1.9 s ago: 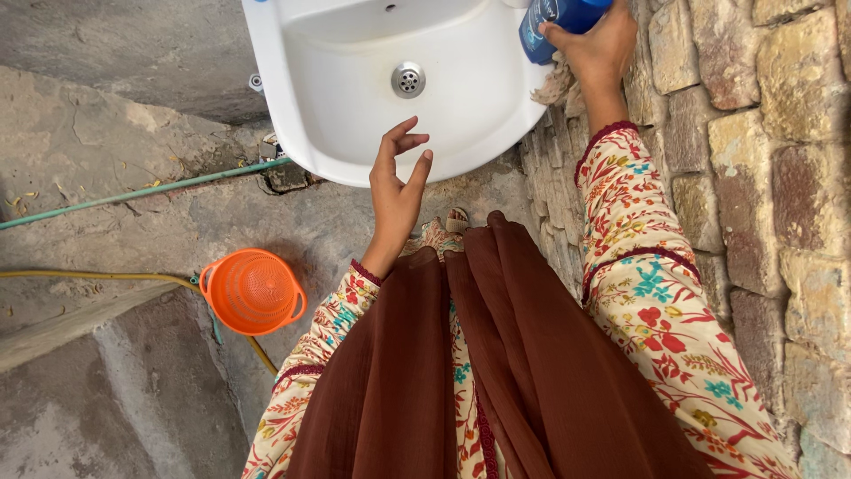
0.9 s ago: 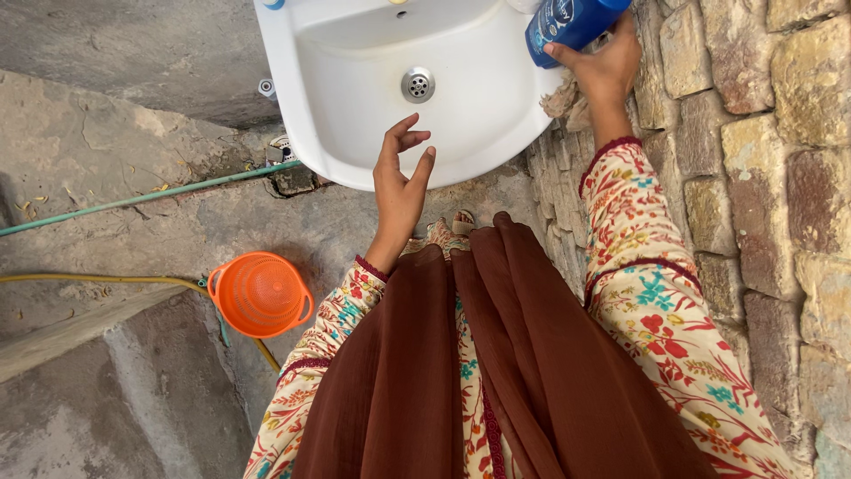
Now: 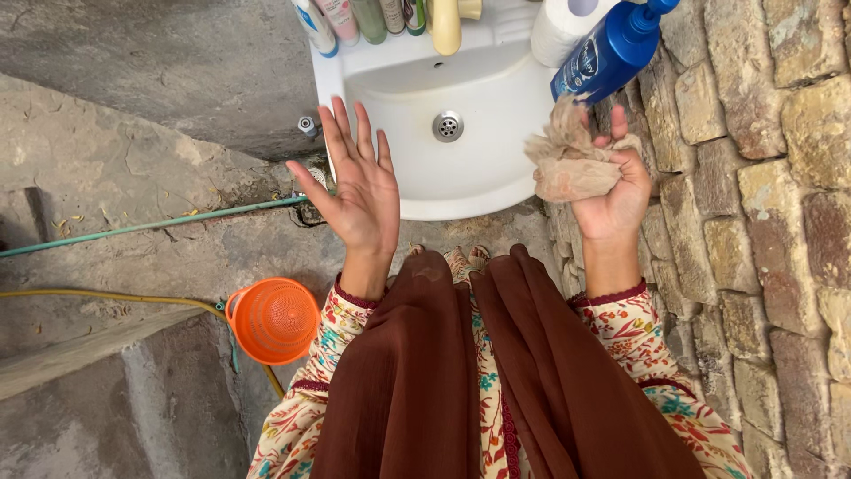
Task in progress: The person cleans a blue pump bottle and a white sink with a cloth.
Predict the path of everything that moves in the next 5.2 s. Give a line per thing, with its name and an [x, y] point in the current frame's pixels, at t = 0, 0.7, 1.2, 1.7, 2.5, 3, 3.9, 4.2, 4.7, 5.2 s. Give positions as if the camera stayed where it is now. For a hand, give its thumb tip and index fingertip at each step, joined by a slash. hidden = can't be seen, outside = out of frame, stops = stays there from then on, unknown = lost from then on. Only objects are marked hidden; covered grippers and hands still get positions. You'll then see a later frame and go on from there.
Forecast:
beige cloth: [572, 160] [568, 167] [561, 166] [554, 166] [493, 185] [576, 138] [543, 258] [533, 315] [569, 367] [578, 411]
left hand: [287, 168]/[324, 99] [298, 163]/[338, 120] [309, 157]/[347, 120] [314, 154]/[348, 118] [387, 156]/[425, 146] [198, 141]/[246, 72] [346, 242]/[395, 191] [419, 314]/[450, 257] [368, 379]/[391, 310] [361, 415]/[380, 350]
right hand: [613, 151]/[620, 109] [615, 156]/[600, 119] [606, 157]/[591, 117] [595, 158]/[581, 116] [524, 172]/[506, 135] [614, 135]/[613, 85] [581, 265]/[571, 207] [571, 323]/[560, 261] [605, 386]/[601, 323] [613, 430]/[606, 368]

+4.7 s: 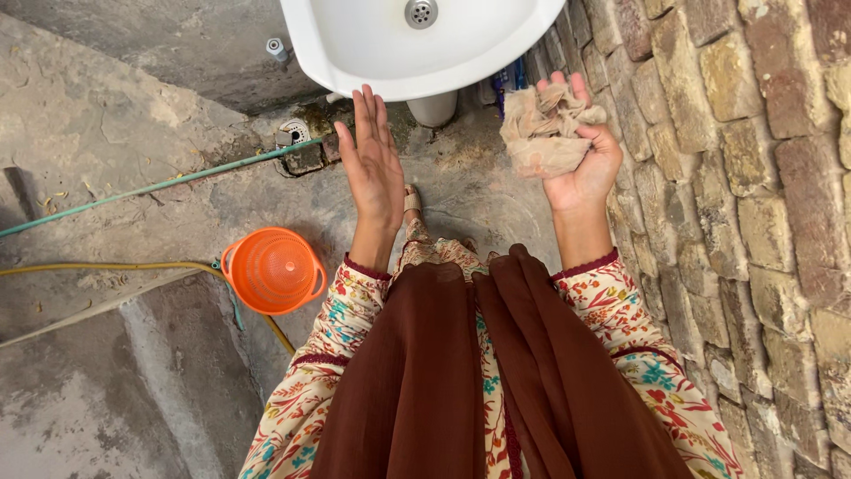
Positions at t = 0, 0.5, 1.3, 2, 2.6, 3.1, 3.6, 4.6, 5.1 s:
beige cloth: [547, 129] [562, 186] [538, 178] [516, 44] outside outside outside [557, 156] [561, 200]
left hand: [336, 129]/[357, 87] [339, 196]/[357, 160] [444, 184]/[488, 118] [321, 44]/outside outside outside outside [389, 118]/[418, 99] [405, 184]/[432, 157]
right hand: [582, 127]/[574, 73] [597, 187]/[586, 136] [575, 171]/[550, 104] [555, 23]/outside outside outside outside [588, 148]/[578, 112] [590, 195]/[578, 158]

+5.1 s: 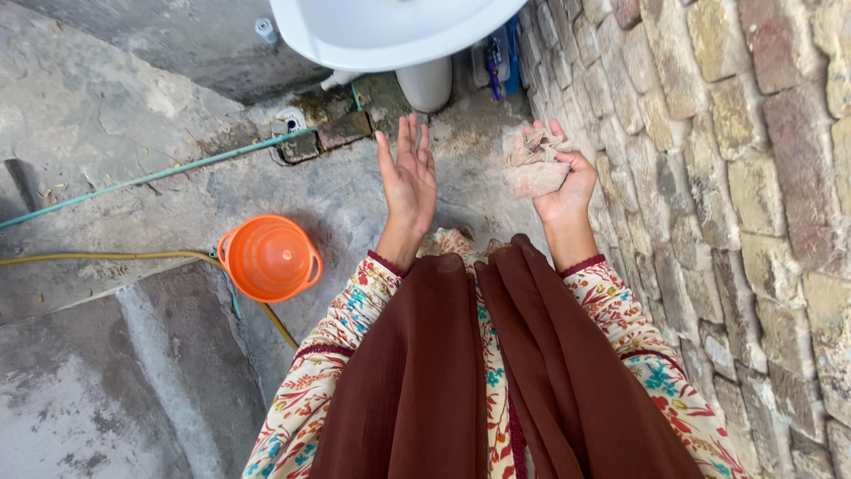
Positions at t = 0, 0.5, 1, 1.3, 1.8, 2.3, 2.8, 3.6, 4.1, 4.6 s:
beige cloth: [535, 161] [508, 102] outside outside outside outside outside outside outside outside
left hand: [375, 138]/[405, 116] [343, 101]/[378, 60] outside outside outside outside outside outside outside outside
right hand: [562, 154]/[552, 119] [541, 86]/[520, 37] outside outside outside outside outside outside outside outside

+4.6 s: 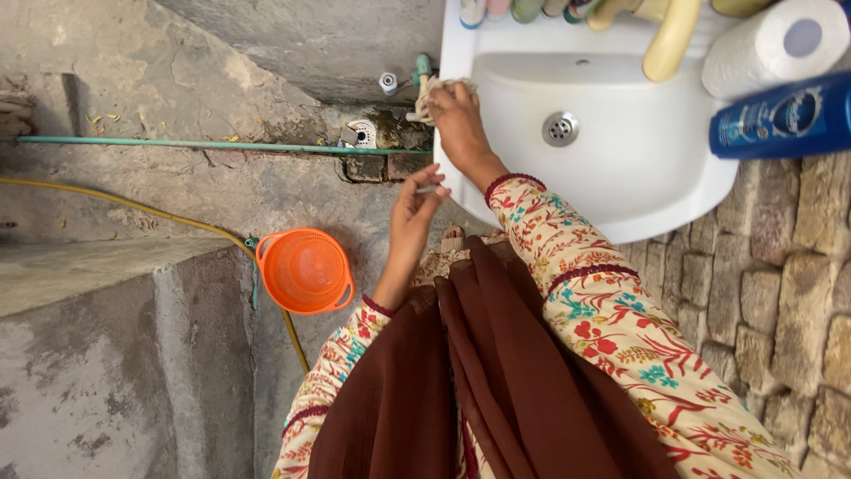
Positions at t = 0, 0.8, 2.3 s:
beige cloth: [433, 97] [502, 237] [498, 66]
white and blue tube: [472, 12] hidden outside
left hand: [441, 193]/[437, 167] [473, 118]/[451, 80] [477, 19]/outside
right hand: [435, 107]/[434, 95] [525, 251]/[497, 247] [504, 17]/outside

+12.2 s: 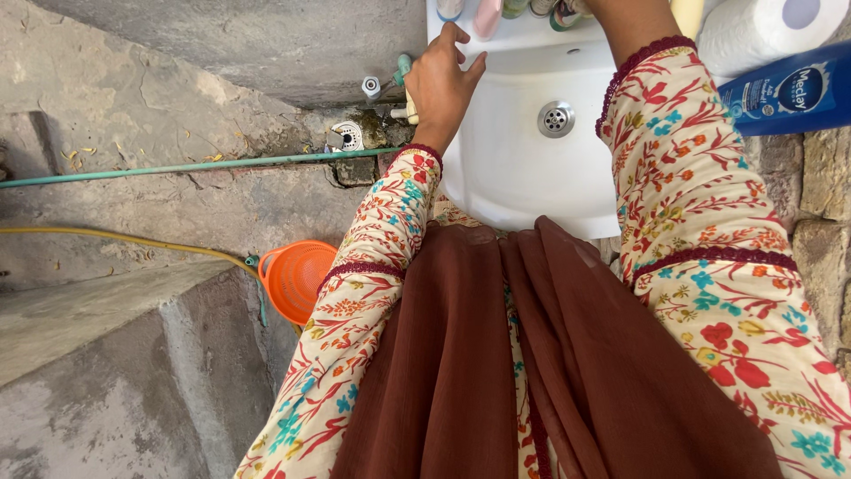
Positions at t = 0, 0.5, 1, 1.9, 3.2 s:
beige cloth: hidden [661, 73] [648, 131] [618, 159] [599, 158]
white and blue tube: [449, 8] [449, 8] [440, 6] [440, 4] outside
left hand: [481, 54]/[460, 39] [464, 29]/[429, 17] [449, 14]/outside [444, 41]/outside outside

